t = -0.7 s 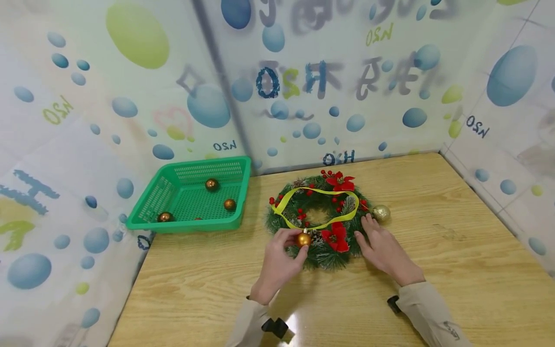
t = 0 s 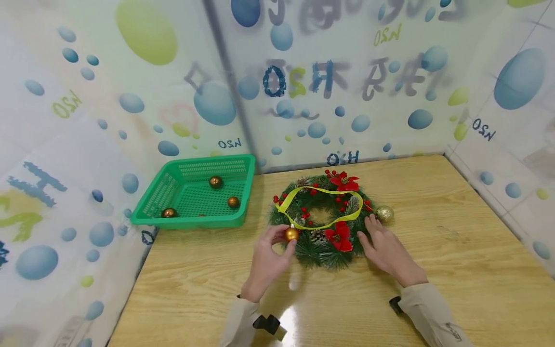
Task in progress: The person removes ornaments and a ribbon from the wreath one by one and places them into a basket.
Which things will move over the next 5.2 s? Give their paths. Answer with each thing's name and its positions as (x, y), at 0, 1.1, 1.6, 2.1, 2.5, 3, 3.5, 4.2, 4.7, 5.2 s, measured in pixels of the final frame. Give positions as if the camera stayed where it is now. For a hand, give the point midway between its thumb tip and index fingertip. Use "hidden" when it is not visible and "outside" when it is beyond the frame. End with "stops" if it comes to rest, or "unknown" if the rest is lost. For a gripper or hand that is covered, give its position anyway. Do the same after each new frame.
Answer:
small shiny orange-gold bauble: (291, 234) (242, 213) (222, 209) (203, 203) (198, 202) (195, 202) (194, 197) (193, 191) (220, 189) (220, 189)
left hand: (288, 236) (238, 213) (218, 209) (199, 203) (194, 202) (190, 201) (189, 196) (187, 190) (188, 190) (216, 196)

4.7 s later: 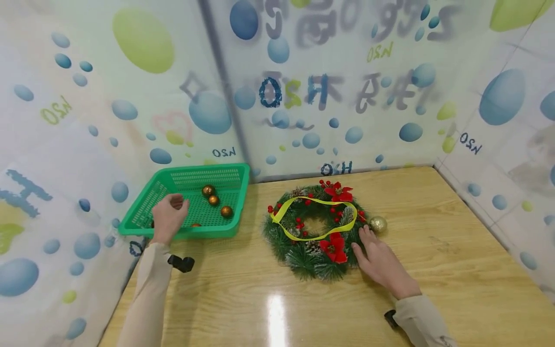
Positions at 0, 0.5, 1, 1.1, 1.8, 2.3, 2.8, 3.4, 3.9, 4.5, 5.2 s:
left hand: (181, 199) (210, 204) (230, 210) (234, 211) (263, 232) (274, 244) (274, 244) (272, 240) (282, 260) (293, 270) (292, 267)

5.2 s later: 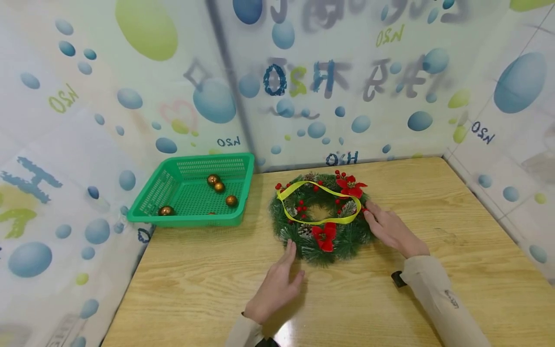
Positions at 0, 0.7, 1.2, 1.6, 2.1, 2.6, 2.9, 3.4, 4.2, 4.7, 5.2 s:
glittery pale gold bauble: hidden hidden hidden hidden (364, 247) (359, 253) (361, 254) (361, 254) (359, 255) (350, 259) (341, 261)
left hand: (295, 256) (290, 251) (285, 241) (283, 235) (281, 230) (279, 225) (276, 229) (293, 251) (293, 250) (288, 241) (286, 236)
right hand: (360, 207) (362, 210) (362, 215) (363, 219) (362, 224) (360, 230) (367, 225) (362, 210) (363, 213) (363, 220) (363, 227)

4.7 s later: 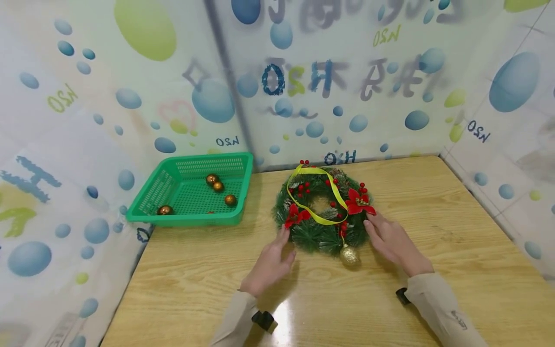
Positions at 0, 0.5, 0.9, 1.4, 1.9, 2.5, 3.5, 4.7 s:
glittery pale gold bauble: (349, 256) (340, 258) (333, 259) (327, 259) (325, 258) (325, 258) (305, 256) (288, 245)
left hand: (288, 240) (285, 235) (283, 229) (281, 223) (277, 232) (296, 243) (287, 232) (279, 220)
right hand: (362, 217) (361, 225) (359, 229) (356, 233) (375, 214) (362, 205) (364, 218) (357, 233)

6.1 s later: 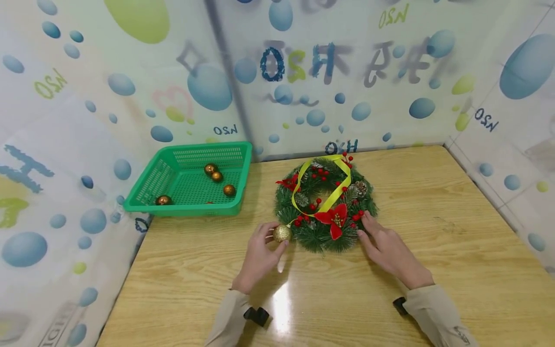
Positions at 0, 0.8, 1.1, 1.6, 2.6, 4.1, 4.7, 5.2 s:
glittery pale gold bauble: (283, 233) (289, 227) (292, 232) (291, 239) (265, 218) (195, 184) (189, 180) (187, 179)
left hand: (280, 234) (285, 225) (288, 231) (288, 236) (261, 216) (190, 182) (183, 178) (181, 175)

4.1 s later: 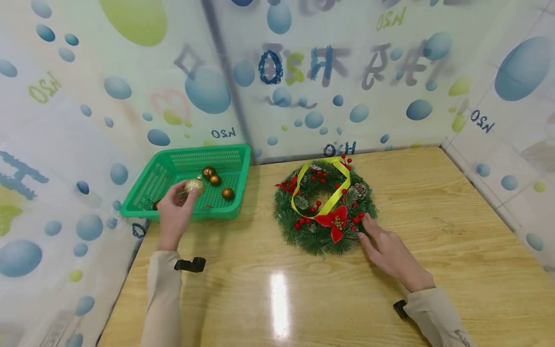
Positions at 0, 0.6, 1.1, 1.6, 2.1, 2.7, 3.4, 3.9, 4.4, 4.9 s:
glittery pale gold bauble: (194, 188) (188, 184) (186, 183) (208, 200) stops
left hand: (188, 185) (181, 181) (179, 179) (176, 177) (186, 179) (234, 181) (279, 200) (293, 204) (291, 205) (285, 198)

